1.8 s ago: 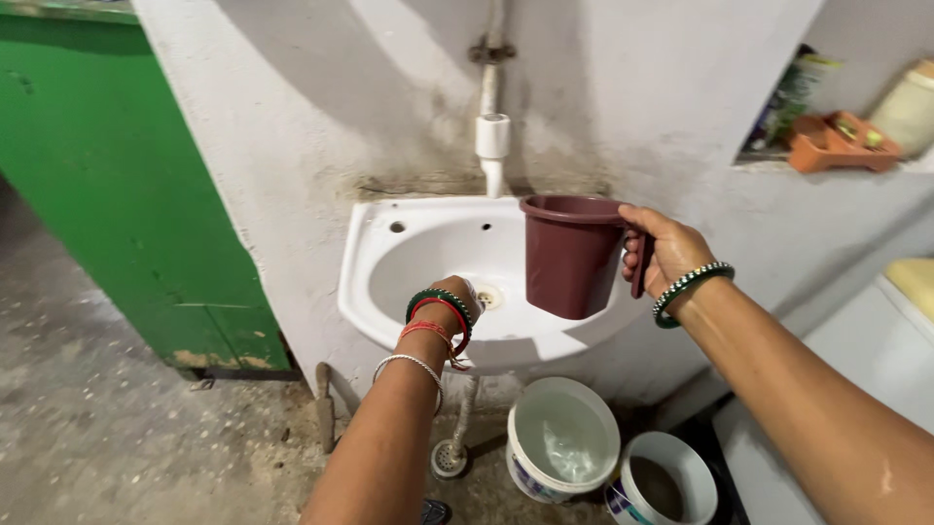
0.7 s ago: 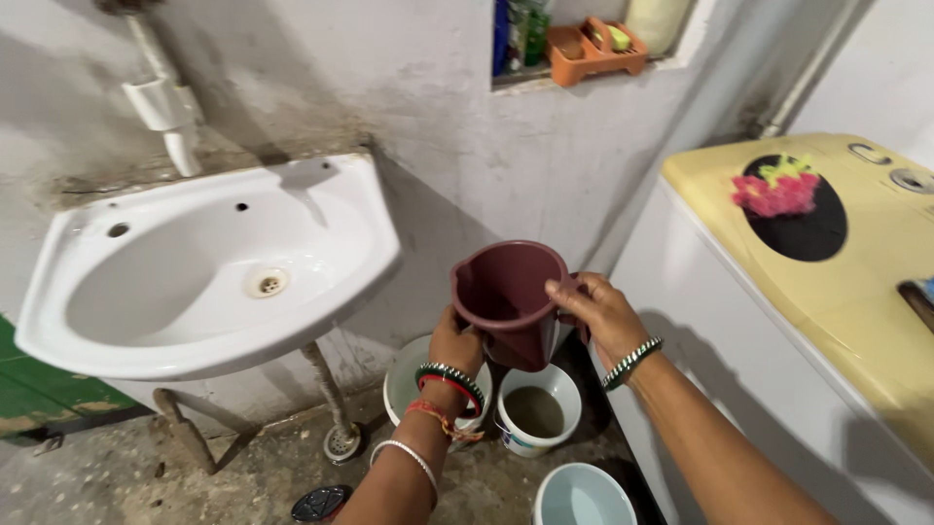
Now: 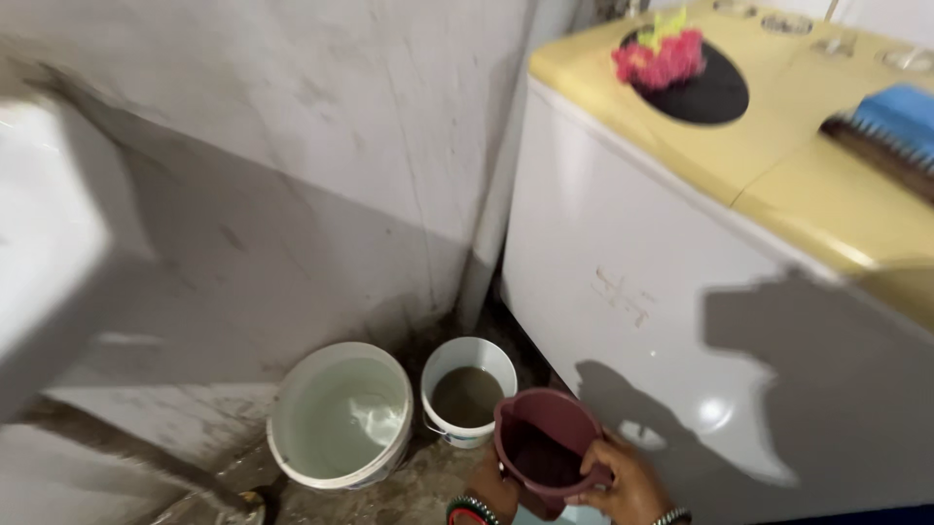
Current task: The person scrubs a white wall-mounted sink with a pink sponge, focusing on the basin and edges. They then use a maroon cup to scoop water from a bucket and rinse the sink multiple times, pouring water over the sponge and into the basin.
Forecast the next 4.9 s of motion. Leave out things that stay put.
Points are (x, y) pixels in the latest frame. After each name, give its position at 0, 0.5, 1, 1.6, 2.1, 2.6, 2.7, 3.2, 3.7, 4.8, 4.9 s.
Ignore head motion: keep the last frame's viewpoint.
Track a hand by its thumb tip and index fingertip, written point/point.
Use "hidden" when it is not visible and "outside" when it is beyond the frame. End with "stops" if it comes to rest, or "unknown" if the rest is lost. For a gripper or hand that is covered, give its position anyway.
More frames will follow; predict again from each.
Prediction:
maroon plastic mug: (547, 449) (538, 494) (540, 487) (552, 492) (553, 476) (590, 450) (595, 429) (426, 256) hidden outside outside
left hand: (521, 467)/(509, 431) (526, 473)/(508, 447) (541, 474)/(511, 448) (526, 465)/(521, 473) (530, 486)/(521, 453) (554, 470)/(537, 418) (557, 462)/(534, 405) (339, 301)/(301, 260) unknown
right hand: (573, 495)/(586, 472) (554, 496)/(564, 503) (559, 473)/(560, 485) (550, 507)/(558, 507) outside/(567, 515) (593, 495)/(604, 477) (601, 477)/(612, 458) (500, 356)/(520, 297) unknown

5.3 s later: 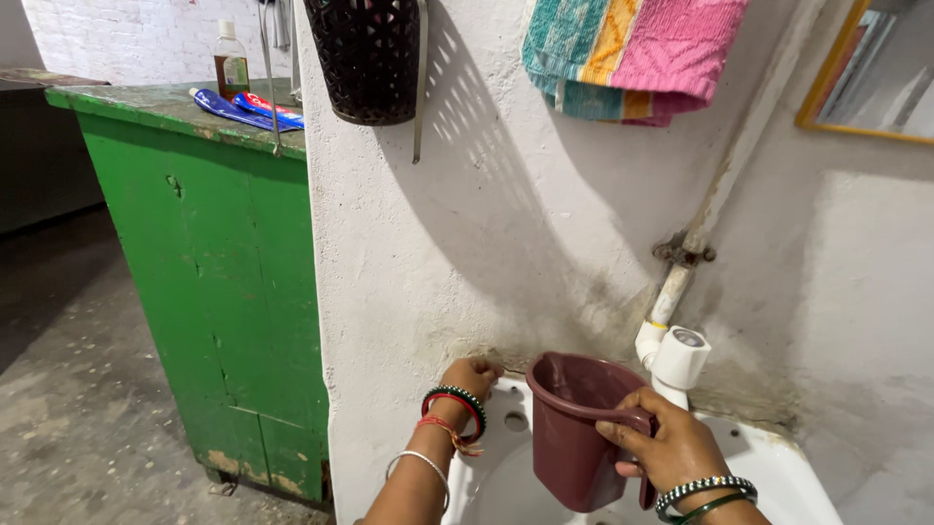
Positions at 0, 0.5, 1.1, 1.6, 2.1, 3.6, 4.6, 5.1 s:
maroon plastic mug: (585, 430) (574, 439) (598, 358) (581, 464) (563, 444) outside outside outside
left hand: (495, 373)/(501, 375) (475, 369)/(472, 364) (518, 333)/(526, 334) (477, 387)/(462, 389) (485, 392)/(470, 393) outside outside outside
right hand: (600, 422)/(617, 425) (590, 436)/(603, 429) (622, 358)/(631, 354) (600, 472)/(607, 459) (577, 437)/(577, 419) outside outside outside

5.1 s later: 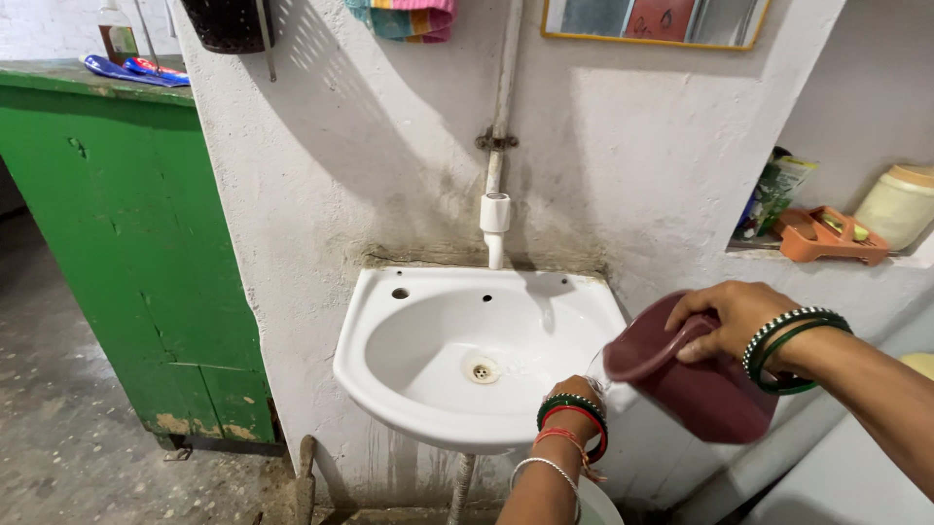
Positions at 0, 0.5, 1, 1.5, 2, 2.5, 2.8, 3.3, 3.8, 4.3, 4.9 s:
maroon plastic mug: (689, 367) (584, 343) (478, 350) (446, 295) (509, 320) (564, 333) (534, 273) (588, 304) (553, 164) (537, 158) (593, 280)
left hand: (592, 399)/(587, 401) (512, 360)/(527, 371) (420, 324)/(407, 340) (389, 282)/(372, 311) (464, 353)/(481, 357) (493, 385)/(485, 378) (463, 343)/(460, 343) (459, 368)/(461, 359) (470, 298)/(469, 293) (482, 276)/(472, 275) (549, 244)/(556, 254)
right hand: (682, 357)/(674, 325) (624, 329)/(621, 310) (546, 333)/(528, 342) (513, 285)/(510, 314) (543, 265)/(547, 289) (508, 273)/(557, 283) (512, 212)/(546, 227) (570, 251)/(586, 258) (520, 186)/(531, 165) (520, 187)/(534, 173) (621, 237)/(620, 268)

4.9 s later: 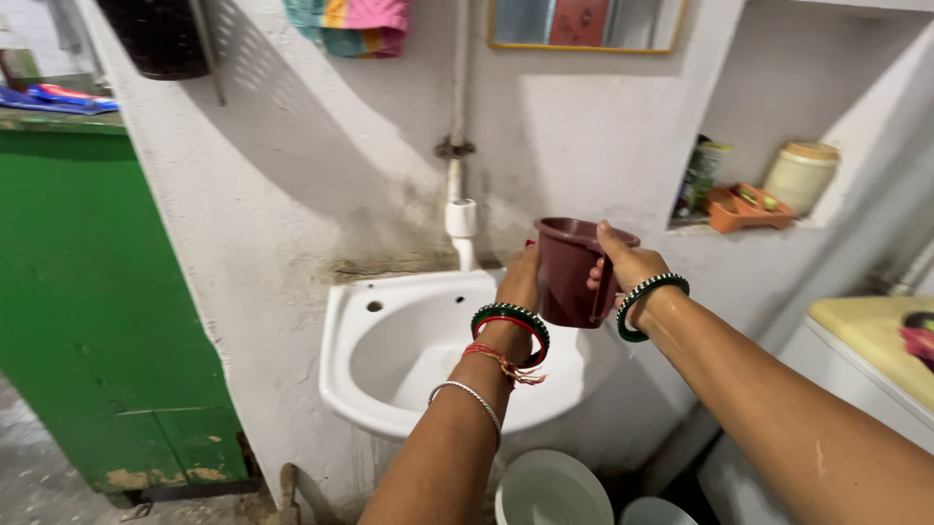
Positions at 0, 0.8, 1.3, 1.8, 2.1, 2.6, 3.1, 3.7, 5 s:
maroon plastic mug: (576, 271) (836, 459) outside outside outside (825, 469) (719, 232) (537, 170) (499, 148)
left hand: (533, 242)/(536, 250) (823, 446)/(797, 451) outside outside outside (810, 457)/(760, 439) (711, 250)/(641, 247) (500, 228)/(501, 227) (488, 255)/(485, 226)
right hand: (599, 229)/(600, 258) (860, 467)/(855, 479) outside outside outside (862, 494)/(859, 509) (750, 238)/(744, 245) (545, 171)/(565, 165) (503, 164)/(524, 144)

